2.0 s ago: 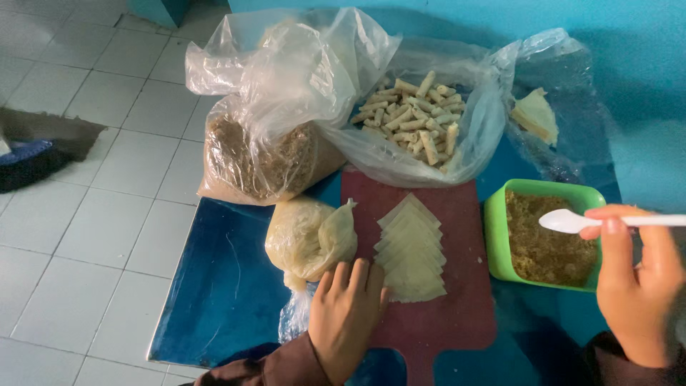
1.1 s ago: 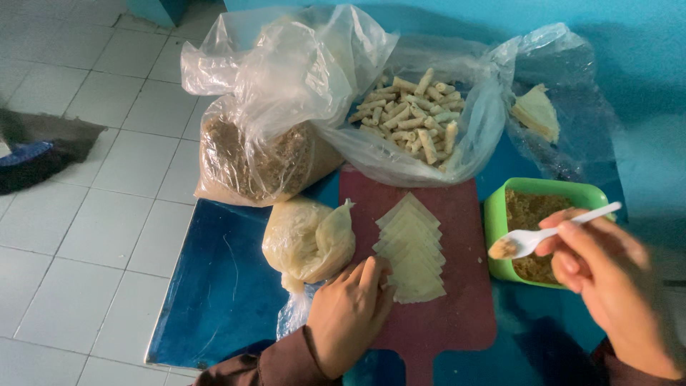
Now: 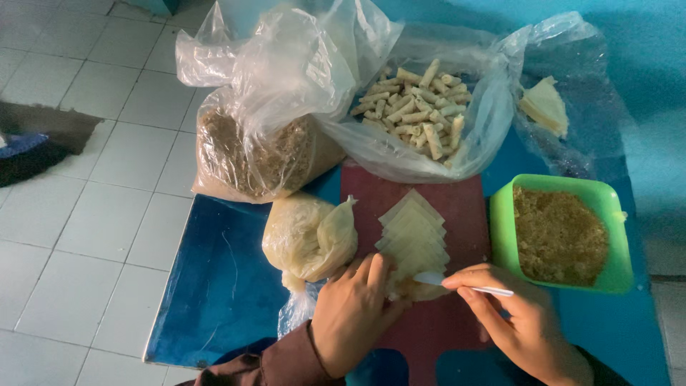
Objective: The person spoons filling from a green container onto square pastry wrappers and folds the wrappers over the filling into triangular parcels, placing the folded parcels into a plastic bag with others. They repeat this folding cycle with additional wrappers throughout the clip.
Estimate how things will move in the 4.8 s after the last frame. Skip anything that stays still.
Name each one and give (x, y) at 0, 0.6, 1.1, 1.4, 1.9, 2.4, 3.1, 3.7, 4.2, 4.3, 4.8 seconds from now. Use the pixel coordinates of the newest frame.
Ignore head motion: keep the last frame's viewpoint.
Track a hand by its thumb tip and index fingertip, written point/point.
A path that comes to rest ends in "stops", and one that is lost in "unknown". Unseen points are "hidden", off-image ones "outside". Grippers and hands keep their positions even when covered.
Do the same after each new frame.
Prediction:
white plastic spoon: (461, 284) (459, 283) (536, 241) stops
left hand: (407, 302)/(384, 271) (396, 284)/(382, 272) (409, 292)/(400, 277) (395, 309)/(407, 286) (392, 316)/(416, 290) (397, 315)/(418, 293) (395, 314)/(414, 288) (403, 298)/(404, 284) (412, 280)/(405, 271) (411, 278)/(404, 269) (404, 295)/(410, 276)
right hand: (463, 291)/(451, 281) (467, 292)/(453, 281) (575, 281)/(544, 244) (446, 296)/(453, 286) (442, 303)/(446, 286) (437, 302)/(435, 281) (446, 313)/(427, 292) (418, 317)/(421, 281) (427, 287)/(424, 274) (427, 284)/(425, 270) (429, 295)/(421, 276)

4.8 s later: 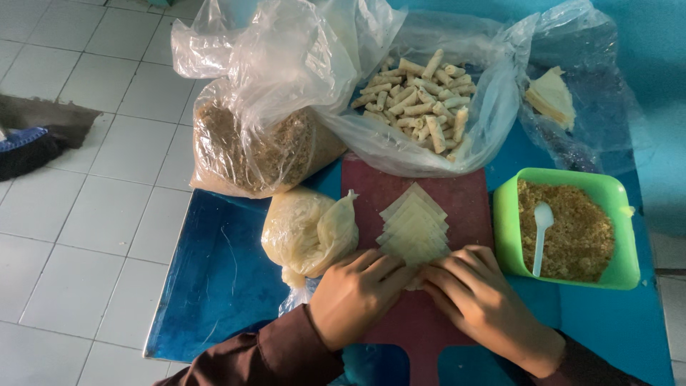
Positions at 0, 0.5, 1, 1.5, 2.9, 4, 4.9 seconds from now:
thin square pastry wrapper: (418, 265) (417, 262) (417, 259) (416, 260) (421, 245) (419, 237) hidden
left hand: (406, 291)/(411, 271) (409, 279)/(408, 266) (396, 283)/(401, 269) (395, 282)/(410, 258) (401, 270)/(414, 246) (396, 278)/(394, 264) (393, 289)/(414, 254)
right hand: (430, 291)/(423, 272) (430, 284)/(429, 269) (430, 274)/(428, 262) (428, 280)/(425, 263) (439, 262)/(431, 246) (433, 248)/(428, 229) (532, 142)/(538, 114)

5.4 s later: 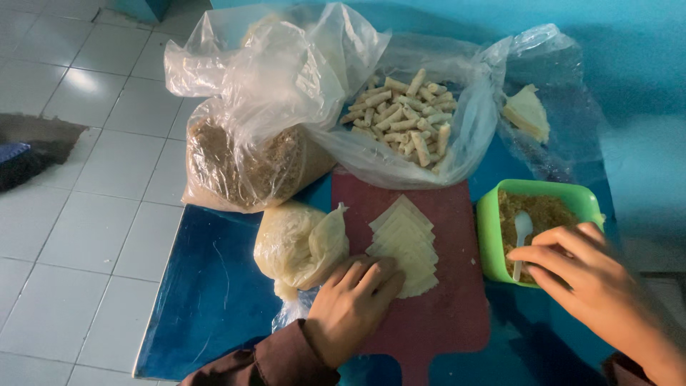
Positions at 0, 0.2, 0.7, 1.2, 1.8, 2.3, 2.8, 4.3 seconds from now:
white plastic spoon: (520, 243) (549, 243) (561, 187) (555, 196) (579, 191) (562, 195) (567, 195) (454, 255)
green container of filling: (541, 232) (541, 232) (536, 192) stops
left hand: (383, 302)/(401, 276) (381, 302)/(398, 275) (381, 298)/(397, 273) (372, 293)/(380, 264) (380, 290)/(377, 269) (379, 290)/(375, 269) (376, 294)/(371, 269) (387, 291)/(376, 273)
right hand: (530, 273)/(518, 256) (540, 254)/(538, 245) (573, 193)/(579, 190) (579, 182)/(571, 186) (633, 177)/(624, 185) (596, 179)/(591, 192) (608, 181)/(603, 189) (486, 246)/(474, 245)

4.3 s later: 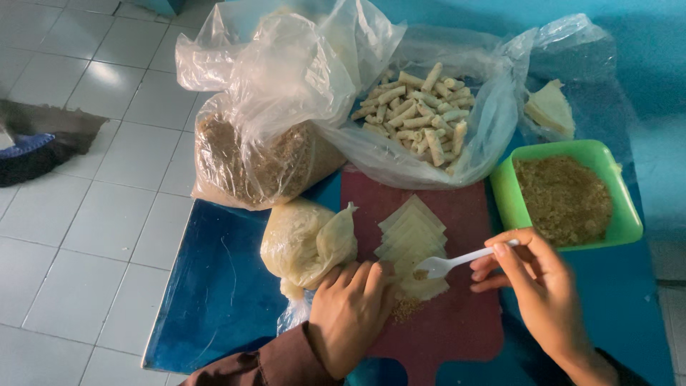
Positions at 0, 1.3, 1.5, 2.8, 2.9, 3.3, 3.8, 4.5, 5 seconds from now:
white plastic spoon: (466, 257) (551, 222) stops
left hand: (396, 292)/(385, 273) (389, 299)/(396, 283) (387, 299)/(398, 282) (384, 302)/(395, 285) (383, 302)/(395, 284) (383, 302)/(395, 281) (384, 301)/(396, 282) (404, 302)/(395, 284) (403, 302)/(393, 282)
right hand: (501, 249)/(489, 247) (539, 262)/(527, 243) (435, 338)/(415, 318) (437, 332)/(410, 312) (436, 320)/(415, 302) (441, 318)/(426, 305) (429, 316)/(418, 302) (451, 352)/(429, 320) (461, 343)/(431, 313)

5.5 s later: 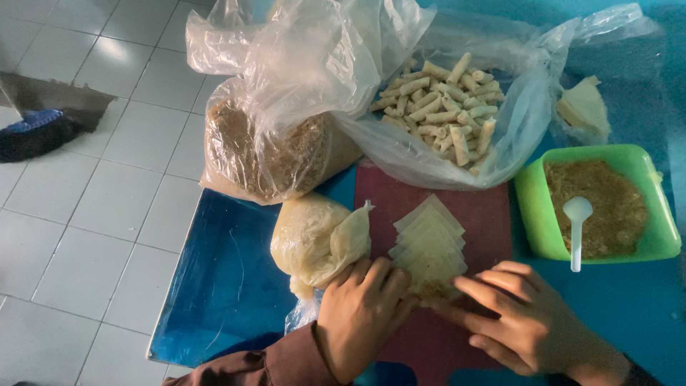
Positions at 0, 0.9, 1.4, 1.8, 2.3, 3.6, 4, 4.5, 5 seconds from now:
left hand: (412, 305)/(404, 284) (399, 302)/(405, 282) (402, 293)/(396, 269) (401, 285)/(390, 276) (415, 281)/(406, 273) (408, 298)/(412, 280) (402, 308)/(420, 289) (404, 306)/(416, 291) (418, 289)/(411, 281)
right hand: (470, 340)/(454, 312) (466, 330)/(457, 304) (462, 292)/(472, 284) (457, 299)/(464, 283) (462, 292)/(468, 281) (442, 304)/(438, 288) (448, 307)/(436, 288) (450, 312)/(433, 290) (430, 300)/(433, 282)

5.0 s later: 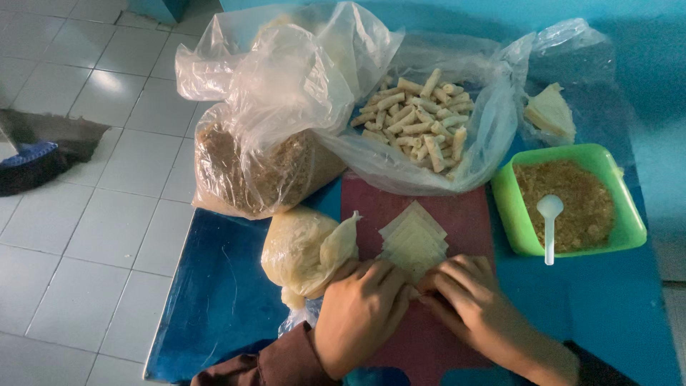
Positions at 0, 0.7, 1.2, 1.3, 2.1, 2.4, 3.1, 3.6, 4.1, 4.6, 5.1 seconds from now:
thin square pastry wrapper: (417, 279) (419, 274) (418, 273) (418, 274) (420, 272) (419, 271) (418, 260) (416, 258) (418, 257) (424, 242) hidden
left hand: (410, 295)/(403, 287) (411, 296)/(408, 280) (409, 299)/(407, 283) (410, 297)/(406, 281) (407, 289)/(406, 277) (404, 294)/(405, 278) (401, 290)/(409, 252) (391, 294)/(403, 265) (395, 296)/(403, 279) stops
right hand: (424, 306)/(426, 288) (430, 301)/(428, 282) (421, 300)/(425, 284) (423, 301)/(425, 281) (431, 293)/(429, 276) (436, 295)/(429, 277) (437, 279)/(427, 260) (437, 280)/(427, 259) (438, 271)/(430, 253) (445, 255)/(435, 237) (549, 180)/(548, 167)

